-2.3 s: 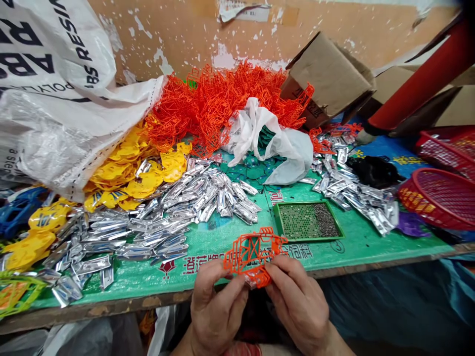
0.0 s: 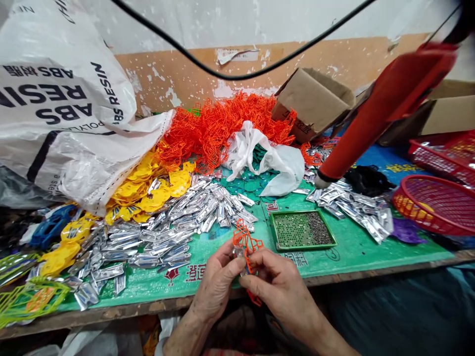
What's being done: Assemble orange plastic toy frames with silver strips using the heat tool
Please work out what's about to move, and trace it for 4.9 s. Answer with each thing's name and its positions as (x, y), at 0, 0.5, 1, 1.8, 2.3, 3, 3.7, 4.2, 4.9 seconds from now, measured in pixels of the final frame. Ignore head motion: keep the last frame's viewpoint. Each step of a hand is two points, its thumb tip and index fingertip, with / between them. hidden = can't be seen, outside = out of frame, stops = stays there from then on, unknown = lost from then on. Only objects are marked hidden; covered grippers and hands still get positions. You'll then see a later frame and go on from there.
orange plastic toy frame: (247, 252) (248, 265) (248, 263) (241, 253) (233, 261) (243, 263) (247, 264) stops
silver strip: (241, 260) (244, 257) (240, 255) (227, 256) (215, 267) (232, 277) (237, 275) stops
silver strip: hidden hidden hidden hidden (284, 224) (264, 249) hidden hidden hidden
left hand: (247, 256)/(248, 237) (251, 249)/(251, 247) (246, 246)/(248, 248) (236, 244)/(239, 230) (214, 237)/(245, 231) (229, 254)/(237, 240) (237, 258)/(243, 243) (240, 260)/(245, 245) (240, 259)/(245, 246)
right hand: (243, 274)/(248, 279) (352, 215)/(363, 205) (409, 130)/(418, 110) (335, 211)/(329, 209) (296, 224)/(289, 229) (262, 251)/(250, 240) (256, 255)/(254, 261) (256, 259)/(248, 258) (258, 262)/(250, 265)

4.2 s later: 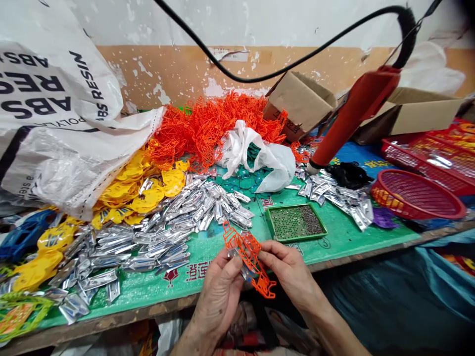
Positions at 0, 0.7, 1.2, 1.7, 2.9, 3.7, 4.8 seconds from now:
silver strip: (243, 267) (242, 267) (242, 270) (244, 278) (239, 271) (233, 268) (237, 268)
silver strip: hidden hidden hidden hidden (252, 236) (257, 243) (257, 245)
left hand: (242, 254)/(245, 240) (242, 253)/(245, 241) (244, 255)/(244, 236) (248, 268)/(247, 241) (246, 254)/(247, 238) (236, 246)/(236, 236) (244, 253)/(241, 239)
right hand: (256, 252)/(248, 252) (258, 255)/(250, 259) (257, 258)/(249, 260) (260, 261)/(250, 260) (257, 231)/(259, 247) (259, 255)/(257, 257) (256, 259)/(258, 261)

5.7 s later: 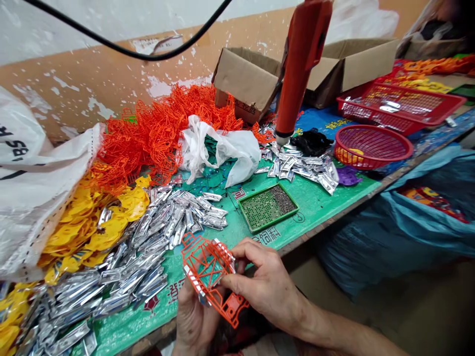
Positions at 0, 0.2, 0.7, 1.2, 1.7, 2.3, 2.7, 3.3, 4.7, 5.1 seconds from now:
orange plastic toy frame: (212, 274) (213, 275) (214, 273) (213, 273) (212, 275) (213, 273) (215, 279) (219, 279) (231, 267) (224, 262)
silver strip: (197, 289) (198, 288) (199, 285) (197, 286) (196, 290) (205, 293) (207, 302) (204, 299) (224, 261) (222, 255)
red corded electric tool: (301, 67) (301, 67) (301, 67) (301, 67) (301, 67) (301, 67) (301, 67) (301, 67) (301, 67) (257, 85)
left hand: (196, 273)/(202, 254) (195, 272)/(201, 260) (195, 272)/(202, 250) (192, 274)/(201, 241) (193, 277)/(200, 247) (206, 282)/(208, 252) (216, 296)/(207, 260) (215, 291)/(212, 252) (227, 255)/(235, 247) (225, 248)/(227, 235)
right hand: (226, 277)/(227, 273) (225, 277)/(226, 268) (229, 269)/(229, 265) (228, 265)/(230, 266) (228, 270)/(234, 275) (234, 262)/(234, 268) (230, 271)/(232, 269) (231, 268)/(235, 273) (296, 81)/(314, 44) (237, 114)/(239, 104)

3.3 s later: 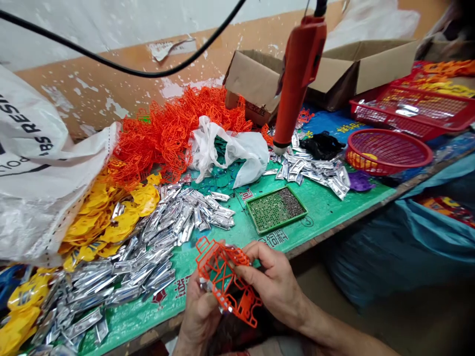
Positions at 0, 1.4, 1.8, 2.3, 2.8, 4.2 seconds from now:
orange plastic toy frame: (226, 277) (238, 265) (231, 260) (239, 257) (241, 256) (242, 264)
silver strip: (212, 295) (231, 260) (229, 253) (239, 248) (240, 249) (243, 255)
red corded electric tool: (298, 83) (298, 83) (278, 89) (298, 146) (298, 149) (308, 159)
left hand: (223, 288)/(220, 250) (235, 254)/(242, 246) (232, 247)/(234, 234) (241, 241)/(240, 229) (242, 239)/(242, 231) (247, 247)/(250, 235)
right hand: (238, 266)/(242, 271) (311, 84)/(331, 46) (251, 115)/(253, 105) (266, 163)/(272, 166) (266, 166)/(271, 168) (274, 193)/(280, 172)

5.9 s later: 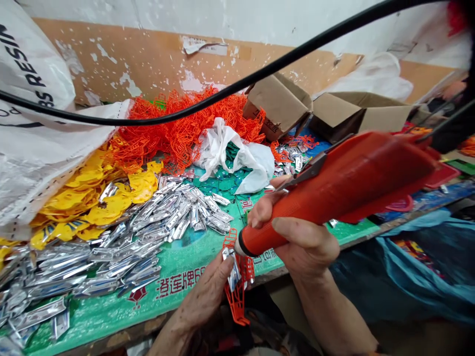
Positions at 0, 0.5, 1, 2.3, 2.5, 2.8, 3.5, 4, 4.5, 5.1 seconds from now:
orange plastic toy frame: (237, 274) hidden hidden (238, 261) (239, 258) (239, 251) stops
silver strip: (232, 269) hidden hidden (236, 255) (237, 252) (240, 245) stops
red corded electric tool: (338, 188) (379, 176) (348, 182) (324, 184) (325, 184) (379, 175) (360, 188) (364, 189) (373, 187) (373, 191)
right hand: (271, 221)/(276, 190) (317, 192)/(329, 175) (301, 191)/(308, 192) (284, 191)/(293, 191) (285, 192)/(294, 192) (325, 189)/(335, 187) (320, 208)/(323, 184) (323, 207)/(327, 191) (335, 204)/(338, 195) (339, 202)/(334, 181)

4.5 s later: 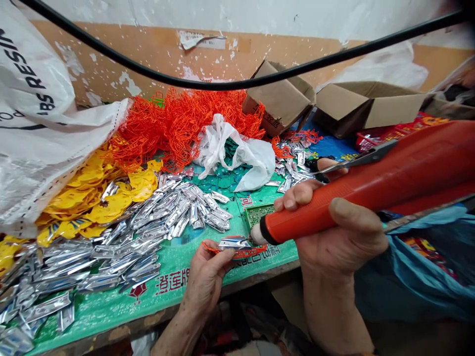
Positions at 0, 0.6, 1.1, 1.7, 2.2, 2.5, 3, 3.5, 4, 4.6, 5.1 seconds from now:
orange plastic toy frame: (237, 251) (237, 252) (237, 253) (231, 255) (230, 254) (232, 257) (230, 263) (224, 261) (223, 261) (228, 259) (227, 273)
silver strip: (235, 242) (234, 242) (234, 243) (233, 247) (235, 253) (237, 258) (234, 264) (229, 265) (221, 254) (222, 252) (209, 262)
red corded electric tool: (371, 183) (370, 188) (370, 185) (364, 192) (356, 185) (351, 187) (333, 193) (431, 168) (369, 184) (343, 187) (326, 169)
left hand: (233, 249)/(217, 252) (231, 247)/(217, 251) (232, 249)/(217, 252) (233, 252)/(215, 256) (236, 258)/(216, 262) (238, 262)/(218, 266) (233, 270)/(213, 274) (226, 271)/(204, 272) (218, 259)/(207, 250) (217, 257)/(212, 247) (204, 266)/(208, 250)
right hand: (330, 202)/(333, 192) (335, 200)/(331, 177) (331, 204)/(329, 181) (302, 215)/(311, 189) (305, 213)/(302, 185) (308, 213)/(298, 182) (301, 220)/(285, 186) (366, 212)/(360, 192) (320, 205)/(320, 180) (298, 209)/(300, 186) (290, 186)/(295, 179)

